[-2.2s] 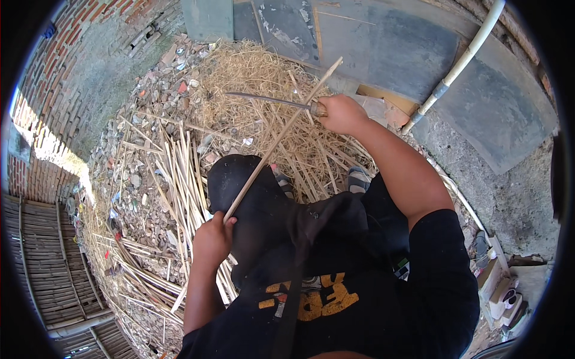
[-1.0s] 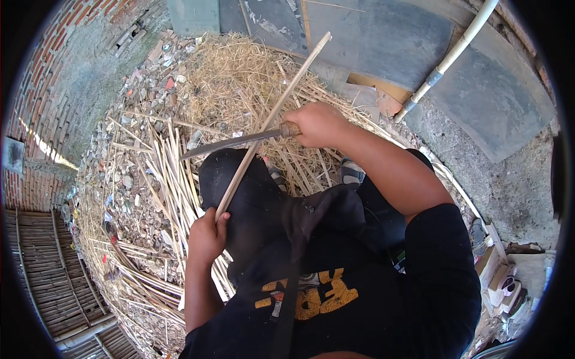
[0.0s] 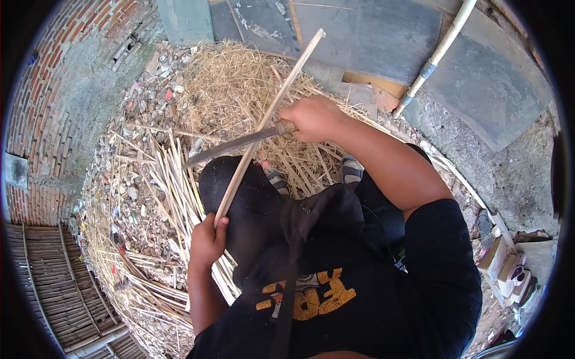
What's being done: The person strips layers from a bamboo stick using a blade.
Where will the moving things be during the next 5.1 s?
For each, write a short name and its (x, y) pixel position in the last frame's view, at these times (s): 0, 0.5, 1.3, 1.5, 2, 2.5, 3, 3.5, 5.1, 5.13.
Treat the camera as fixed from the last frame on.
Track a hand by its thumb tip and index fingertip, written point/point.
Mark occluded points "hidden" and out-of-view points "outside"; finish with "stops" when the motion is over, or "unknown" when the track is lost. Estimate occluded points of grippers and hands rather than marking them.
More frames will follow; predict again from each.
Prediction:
long split bamboo strip: (259, 133) (258, 121) (257, 140) (256, 136) (257, 141) (255, 137) (256, 135) (253, 130) (255, 138) (255, 138)
machete with wooden handle: (243, 141) (295, 36) (253, 120) (244, 130) (239, 145) (244, 128) (249, 116) (262, 94) (265, 86) (257, 95)
right hand: (299, 123)/(293, 118) (325, 76)/(330, 70) (308, 122)/(303, 114) (304, 125)/(298, 115) (299, 133)/(292, 124) (302, 128)/(296, 120) (304, 120)/(298, 112) (309, 108)/(306, 102) (320, 98)/(316, 90) (316, 103)/(312, 96)

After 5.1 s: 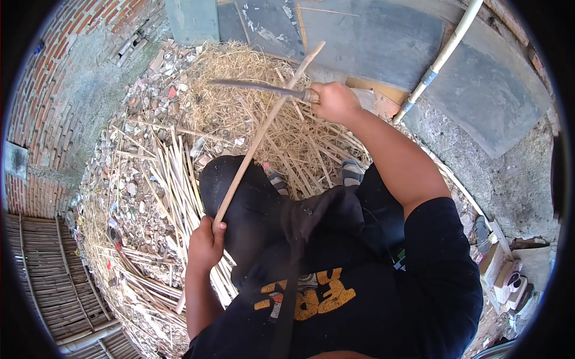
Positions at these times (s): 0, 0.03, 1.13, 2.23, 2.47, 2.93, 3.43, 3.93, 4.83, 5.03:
long split bamboo strip: (258, 139) (257, 139) (252, 147) (250, 149) (250, 149) (247, 148) (250, 147) (249, 146) (242, 134) (233, 131)
machete with wooden handle: (269, 88) (261, 97) (263, 111) (282, 78) (266, 92) (251, 123) (255, 124) (260, 115) (324, 28) (309, 30)
left hand: (223, 222)/(214, 227) (223, 222)/(214, 227) (212, 244)/(209, 254) (213, 246)/(210, 256) (212, 246)/(208, 257) (209, 247)/(210, 260) (207, 244)/(209, 257) (204, 245)/(207, 258) (210, 236)/(214, 243) (213, 232)/(219, 240)
right hand: (322, 102)/(319, 94) (317, 107)/(314, 99) (313, 104)/(311, 101) (328, 97)/(323, 91) (322, 98)/(316, 90) (311, 108)/(304, 100) (310, 107)/(306, 103) (320, 96)/(313, 90) (332, 64)/(341, 66) (325, 69)/(335, 68)

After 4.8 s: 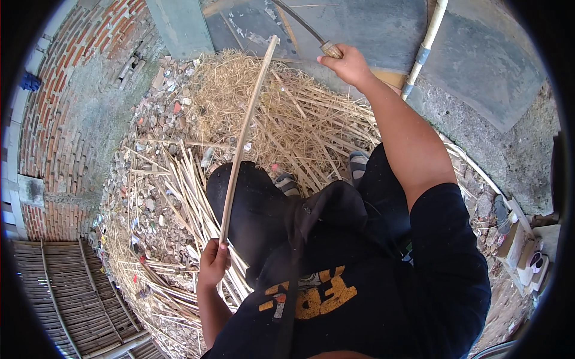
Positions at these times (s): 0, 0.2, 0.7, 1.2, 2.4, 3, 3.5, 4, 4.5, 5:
long split bamboo strip: (242, 141) (233, 140) (243, 148) (246, 152) (259, 145) (259, 148) (253, 146) (251, 145) (251, 145) (257, 144)
machete with wooden handle: (304, 24) (288, 29) (244, 119) (248, 121) (237, 139) (262, 98) (266, 93) (246, 119) (238, 123) (246, 120)
left hand: (223, 243)/(227, 248) (224, 239)/(231, 246) (235, 238)/(235, 243) (238, 250)/(225, 247) (240, 228)/(237, 237) (243, 225)/(240, 233) (239, 225)/(239, 234) (240, 224)/(238, 233) (242, 228)/(237, 236) (243, 229)/(238, 236)
right hand: (318, 59)/(329, 59) (311, 65)/(322, 62) (299, 113)/(292, 104) (298, 118)/(295, 109) (291, 128)/(290, 121) (302, 117)/(299, 110) (302, 108)/(299, 99) (293, 125)/(292, 116) (290, 128)/(286, 122) (296, 121)/(293, 113)

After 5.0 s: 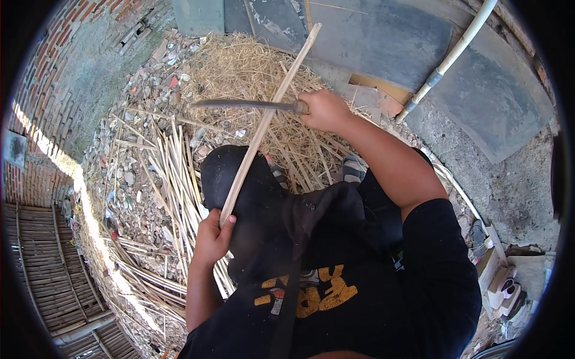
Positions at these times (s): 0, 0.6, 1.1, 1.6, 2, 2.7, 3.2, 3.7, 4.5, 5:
machete with wooden handle: (254, 104) (270, 83) (264, 87) (261, 99) (267, 102) (255, 109) (242, 124) (241, 133) (248, 116) (242, 128)
left hand: (234, 216)/(226, 223) (232, 223)/(226, 225) (221, 224)/(216, 225) (220, 221)/(217, 224) (220, 221)/(218, 224) (223, 216)/(222, 231) stops
right hand: (305, 115)/(303, 107) (313, 101)/(312, 90) (308, 104)/(308, 90) (312, 111)/(311, 99) (317, 104)/(320, 96) (305, 117)/(301, 107) (295, 128)/(288, 119) (300, 127)/(294, 117) (304, 116)/(300, 108) (300, 120)/(294, 113)

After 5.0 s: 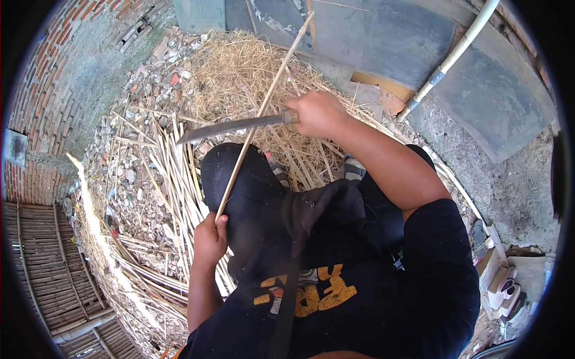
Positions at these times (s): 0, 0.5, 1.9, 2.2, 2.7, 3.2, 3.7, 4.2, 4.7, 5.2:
long split bamboo strip: (258, 118) (257, 121) (256, 129) (247, 131) (250, 138) (246, 138) (243, 138) (248, 139) (251, 133) (252, 130)
machete with wooden handle: (243, 124) (258, 91) (273, 76) (254, 114) (255, 120) (256, 114) (257, 107) (272, 85) (333, 19) (301, 27)
left hand: (224, 213)/(219, 224) (225, 210)/(220, 218) (215, 228)/(210, 239) (208, 235)/(206, 246) (206, 238)/(203, 246) (205, 239)/(202, 248) (205, 239)/(200, 249) (202, 238)/(196, 244) (201, 238)/(199, 242) (211, 237)/(202, 241)
right hand: (301, 116)/(295, 108) (309, 109)/(303, 100) (324, 94)/(318, 85) (315, 100)/(309, 93) (315, 105)/(308, 101) (318, 97)/(313, 90) (317, 97)/(314, 91) (329, 89)/(319, 78) (347, 61)/(354, 60) (331, 66)/(337, 57)

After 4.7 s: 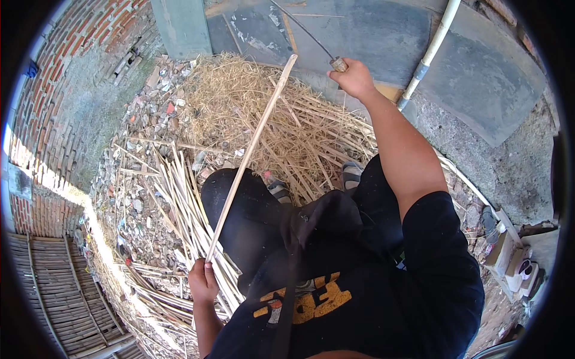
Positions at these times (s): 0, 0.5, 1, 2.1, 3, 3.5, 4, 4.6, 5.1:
long split bamboo strip: (246, 158) (247, 154) (242, 151) (256, 152) (257, 159) (259, 160) (254, 160) stops
machete with wooden handle: (309, 34) (277, 49) (241, 140) (255, 107) (255, 128) (250, 134) (244, 131) (258, 107) (262, 104)
left hand: (209, 262)/(209, 266) (219, 261)/(212, 264) (225, 247)/(228, 256) (234, 238)/(226, 246) (229, 244)/(226, 254) (233, 249)/(226, 255) stops
right hand: (329, 73)/(336, 71) (312, 82)/(317, 72) (295, 132)/(287, 120) (299, 126)/(295, 119) (305, 133)/(300, 126) (300, 136)/(294, 127) (296, 133)/(290, 125) (302, 123)/(298, 119) (305, 118)/(302, 113)

